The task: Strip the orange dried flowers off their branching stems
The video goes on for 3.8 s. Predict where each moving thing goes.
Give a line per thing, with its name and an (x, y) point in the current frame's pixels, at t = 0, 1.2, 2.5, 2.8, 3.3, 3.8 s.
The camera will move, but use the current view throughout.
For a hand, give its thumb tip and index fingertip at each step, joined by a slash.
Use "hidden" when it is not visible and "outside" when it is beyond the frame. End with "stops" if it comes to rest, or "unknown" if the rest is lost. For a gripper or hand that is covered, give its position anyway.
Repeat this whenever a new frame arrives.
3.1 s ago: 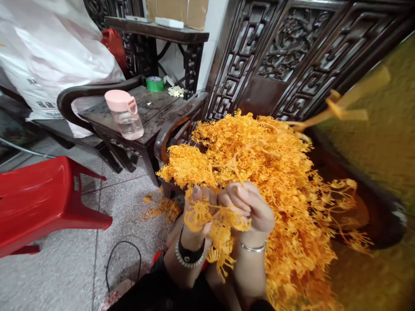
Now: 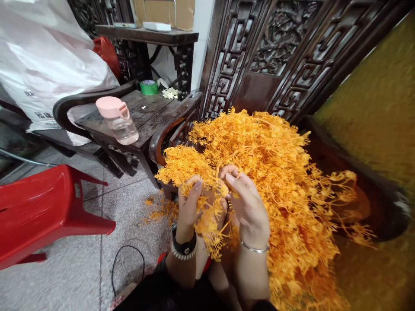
branching stem of orange dried flowers: (212, 206) (216, 204) (217, 210) (224, 231) (230, 218) (233, 220)
left hand: (197, 183)/(201, 183) (199, 183)/(206, 205) (214, 190)/(217, 188) (190, 186)/(207, 201) (174, 145)/(177, 148) (183, 163)/(187, 155)
right hand: (226, 174)/(223, 178) (222, 173)/(226, 189) (234, 173)/(236, 187) (250, 169)/(248, 188) (279, 166)/(270, 183) (296, 168)/(287, 188)

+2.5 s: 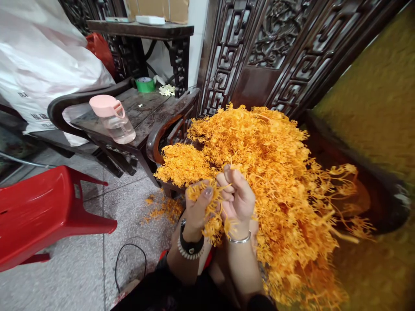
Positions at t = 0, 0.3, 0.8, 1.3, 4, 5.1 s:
branching stem of orange dried flowers: (216, 207) (223, 228) (229, 215) (232, 217) (232, 232) (220, 236)
left hand: (213, 187)/(216, 185) (188, 184)/(206, 198) (171, 143)/(175, 146) (182, 161)/(185, 152) (230, 209)/(227, 220) (188, 184)/(187, 207)
right hand: (232, 169)/(235, 184) (248, 165)/(247, 184) (278, 161)/(269, 179) (295, 162)/(286, 183) (234, 212)/(233, 204) (262, 204)/(252, 222)

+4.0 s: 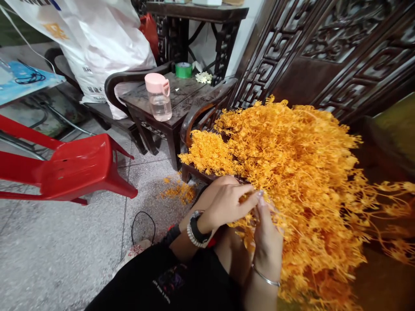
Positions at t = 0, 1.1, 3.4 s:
branching stem of orange dried flowers: (254, 216) (243, 216) (245, 223)
left hand: (259, 193)/(253, 204) (219, 166)/(214, 186) (246, 200)/(248, 213)
right hand: (259, 200)/(258, 195) (294, 196)/(277, 213) unknown

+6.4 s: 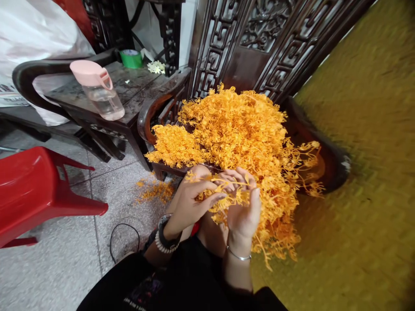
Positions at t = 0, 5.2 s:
branching stem of orange dried flowers: (227, 192) (235, 191)
right hand: (255, 187)/(241, 172) (296, 171)/(282, 188)

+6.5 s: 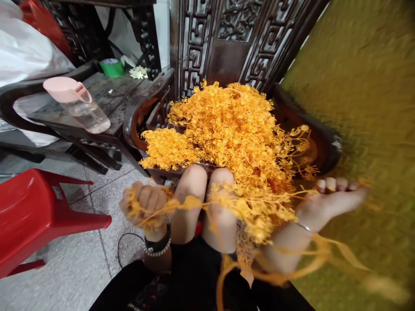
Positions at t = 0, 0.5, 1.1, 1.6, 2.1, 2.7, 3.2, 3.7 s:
branching stem of orange dried flowers: (217, 206) (195, 209) (112, 184) (183, 242) (195, 244) (193, 237) (198, 245) (197, 234)
right hand: (359, 185)/(350, 189) (379, 191)/(362, 201) outside (259, 283)/(224, 223) (191, 226)/(213, 233) (192, 220)/(214, 223) (198, 234)/(220, 235) (218, 198)/(221, 214)

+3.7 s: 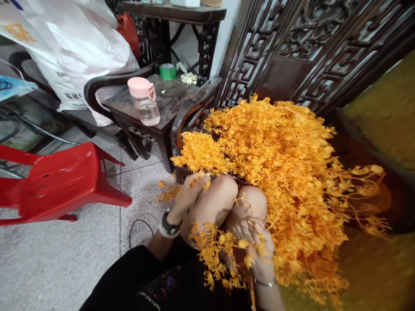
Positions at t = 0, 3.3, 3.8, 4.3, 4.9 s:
branching stem of orange dried flowers: (222, 249) (234, 233) (234, 239) (236, 241) (255, 244)
right hand: (253, 220)/(251, 237) (243, 206)/(250, 190) (248, 204)/(254, 214) (250, 208)/(246, 211) (329, 219)/(327, 238)

